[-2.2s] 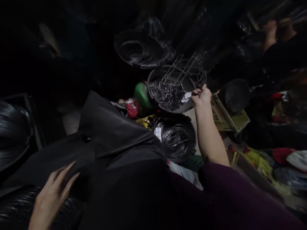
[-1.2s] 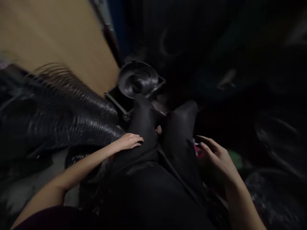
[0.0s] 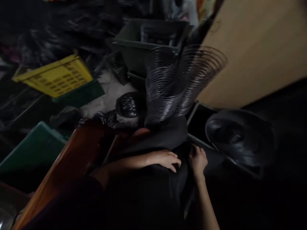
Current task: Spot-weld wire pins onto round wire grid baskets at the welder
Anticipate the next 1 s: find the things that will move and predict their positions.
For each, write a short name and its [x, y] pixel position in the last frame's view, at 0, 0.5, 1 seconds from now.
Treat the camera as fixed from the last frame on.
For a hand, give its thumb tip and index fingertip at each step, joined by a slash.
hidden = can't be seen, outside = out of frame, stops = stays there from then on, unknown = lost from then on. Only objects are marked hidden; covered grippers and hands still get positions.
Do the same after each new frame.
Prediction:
left hand: [177, 171]/[179, 167] [127, 106]/[131, 107] [133, 106]/[134, 106]
right hand: [192, 147]/[191, 144] [176, 135]/[178, 136] [176, 127]/[178, 125]

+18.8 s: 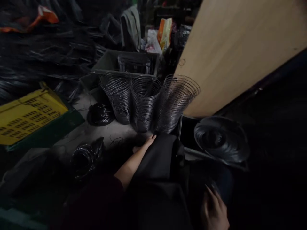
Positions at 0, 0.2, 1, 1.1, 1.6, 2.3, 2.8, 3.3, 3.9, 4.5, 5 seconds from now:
right hand: [206, 194]/[206, 185] [211, 201]/[210, 192] outside/[231, 225] outside outside outside unknown

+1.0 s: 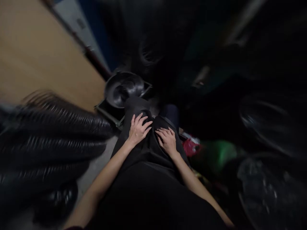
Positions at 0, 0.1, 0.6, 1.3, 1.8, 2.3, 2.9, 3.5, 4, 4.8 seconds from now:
round wire grid frame: hidden hidden hidden hidden hidden outside hidden [190, 132] [169, 140] [182, 129]
left hand: [150, 126]/[152, 121] [154, 125]/[157, 121] [162, 126]/[164, 125] [173, 127]/[174, 126] [167, 128]/[169, 124] [182, 131]/[181, 124] [229, 158]/[235, 155] [168, 122]/[166, 118] [158, 127]/[161, 118] [164, 119]/[164, 117]
right hand: [157, 133]/[153, 131] [161, 134]/[157, 130] [171, 153]/[171, 148] [179, 154]/[179, 149] outside outside unknown

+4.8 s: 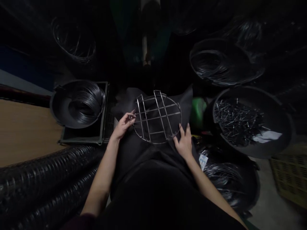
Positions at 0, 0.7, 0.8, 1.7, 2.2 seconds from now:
round wire grid frame: [156, 118] [155, 118] [152, 120] [153, 120] [146, 119]
left hand: [135, 120]/[134, 117] [142, 115]/[140, 113] [139, 113]/[139, 117] [137, 107]/[137, 111] [125, 103]/[133, 97]
right hand: [172, 136]/[177, 125] outside outside outside [178, 78]/[174, 80]

